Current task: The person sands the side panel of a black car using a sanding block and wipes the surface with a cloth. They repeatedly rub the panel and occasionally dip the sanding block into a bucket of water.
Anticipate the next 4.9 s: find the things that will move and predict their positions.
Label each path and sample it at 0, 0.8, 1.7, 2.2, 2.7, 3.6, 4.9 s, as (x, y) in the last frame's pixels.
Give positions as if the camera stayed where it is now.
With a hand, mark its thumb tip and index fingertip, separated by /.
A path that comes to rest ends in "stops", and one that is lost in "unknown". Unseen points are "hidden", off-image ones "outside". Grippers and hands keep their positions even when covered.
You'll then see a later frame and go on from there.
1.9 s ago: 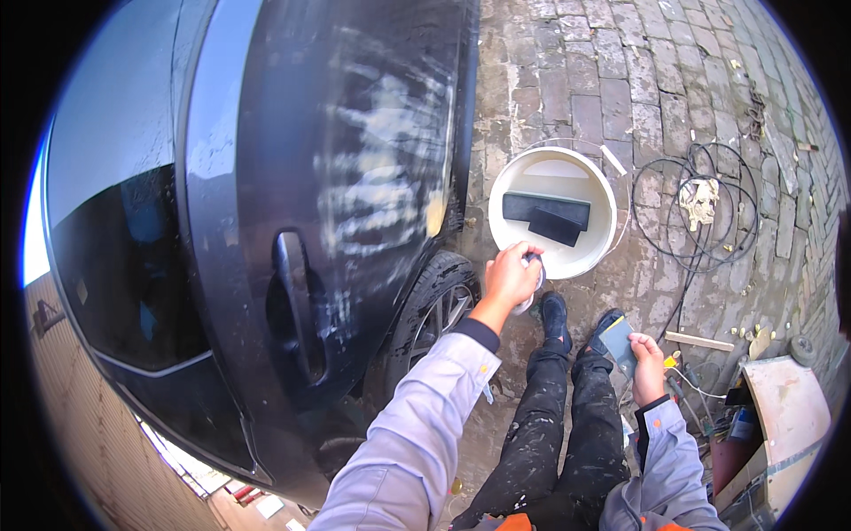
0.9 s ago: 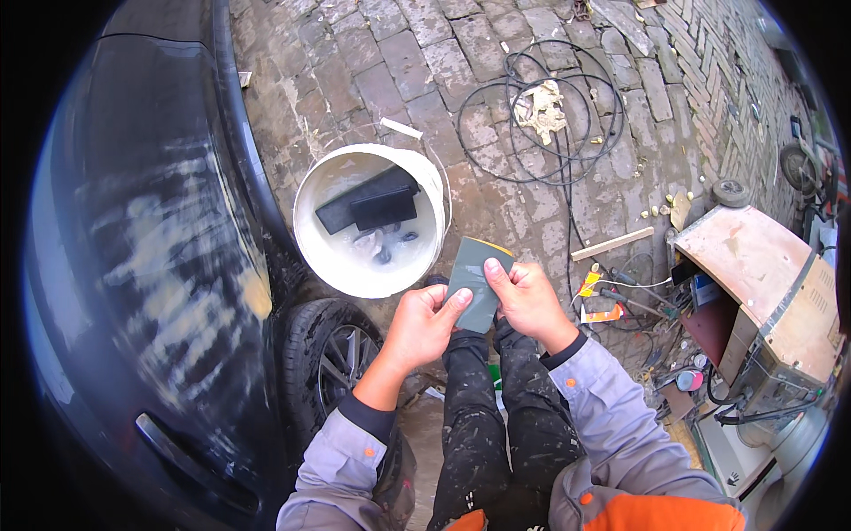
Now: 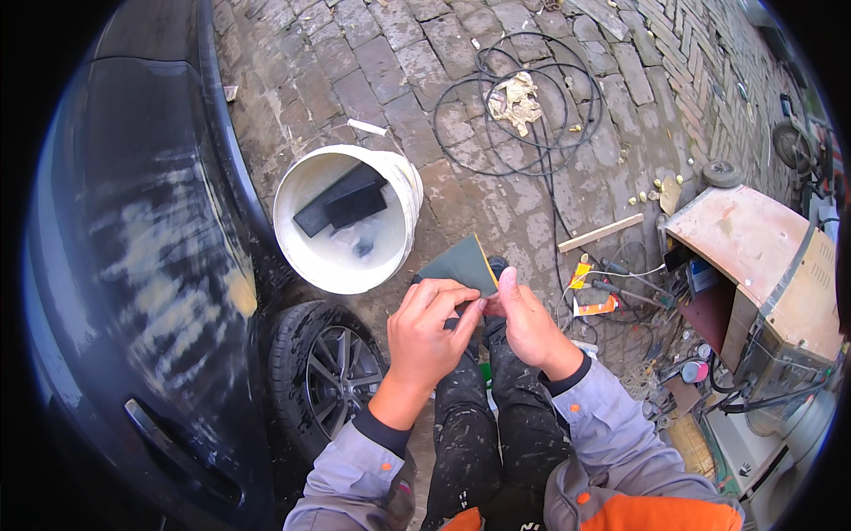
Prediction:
gray-green sandpaper with yellow backing: (460, 269) (487, 332) (492, 331) (480, 323) (482, 322) (477, 315) (473, 318)
left hand: (480, 304)/(472, 294) (477, 310)/(455, 262) (435, 327)/(461, 333) (424, 292)/(441, 280) (457, 298)/(454, 299) (473, 313)/(465, 304) (469, 314)/(460, 311)
right hand: (507, 266)/(464, 305) (515, 280)/(505, 308) (527, 317)/(512, 328) (531, 317)/(502, 324) (526, 302)/(505, 287) (497, 295)/(482, 294) (488, 294)/(475, 294)

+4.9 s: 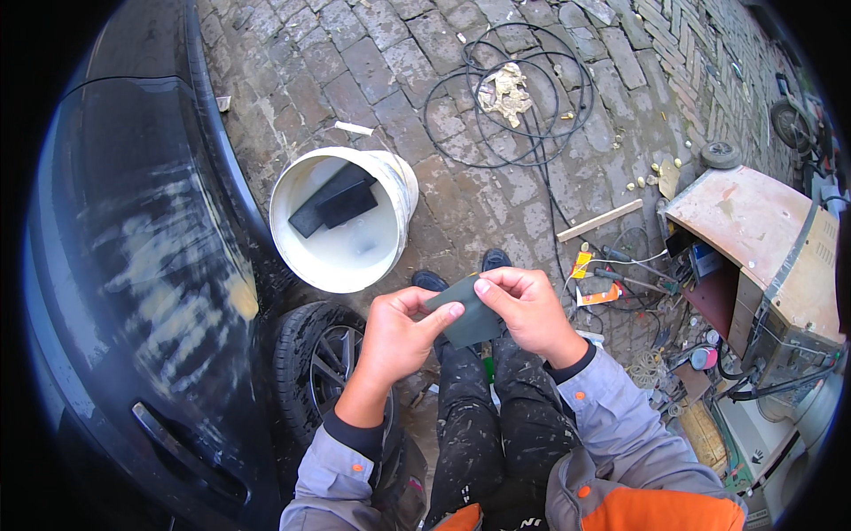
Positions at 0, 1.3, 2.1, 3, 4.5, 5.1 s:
gray-green sandpaper with yellow backing: (464, 311) (433, 276) (433, 279) (439, 278) (488, 190) (373, 230)
gray cloth with dark trim: (362, 243) (362, 243) (362, 243) (362, 243) (361, 236) (332, 262)
left hand: (459, 307)/(452, 305) (423, 313)/(412, 308) (423, 308)/(424, 310) (456, 302)/(462, 305) (384, 236)/(352, 224) (336, 262)/(339, 248)
right hand: (477, 286)/(465, 287) (426, 248)/(409, 249) (433, 254)/(425, 264) (450, 276)/(469, 294) (513, 172)/(515, 170) (371, 217)/(363, 220)

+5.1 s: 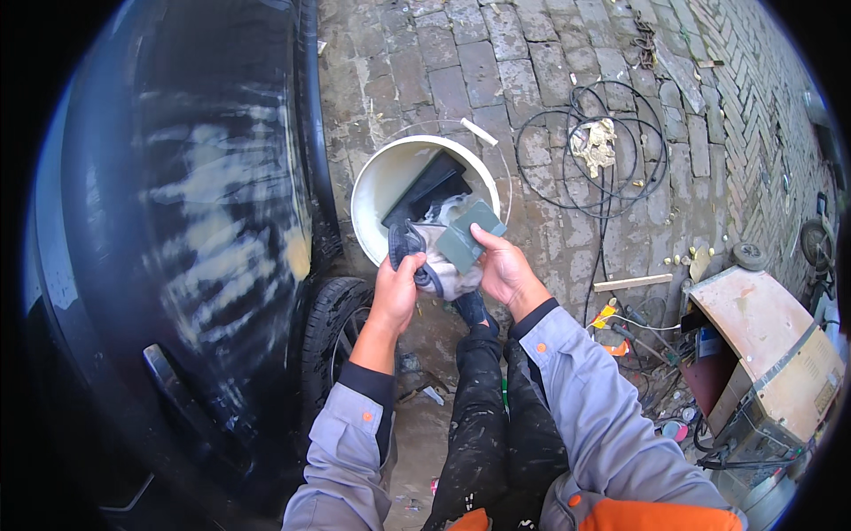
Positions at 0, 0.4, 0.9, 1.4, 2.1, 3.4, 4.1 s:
gray-green sandpaper with yellow backing: (469, 235) (428, 239) (459, 254) (404, 374) (270, 507) (205, 464) (224, 483)
gray cloth with dark trim: (432, 255) (415, 257) (203, 374) (178, 438) (152, 460) (153, 452) (151, 453)
left hand: (421, 252)/(423, 239) (383, 222)/(427, 213) (220, 412)/(198, 367) (195, 444)/(177, 431) (174, 492)/(166, 485) (174, 480)/(163, 469) (172, 480)/(164, 469)
right hand: (475, 223)/(460, 221) (424, 235)/(418, 228) (449, 254)/(458, 233) (394, 379)/(392, 370) (276, 509)/(260, 496) (214, 489)/(212, 453) (231, 510)/(225, 472)

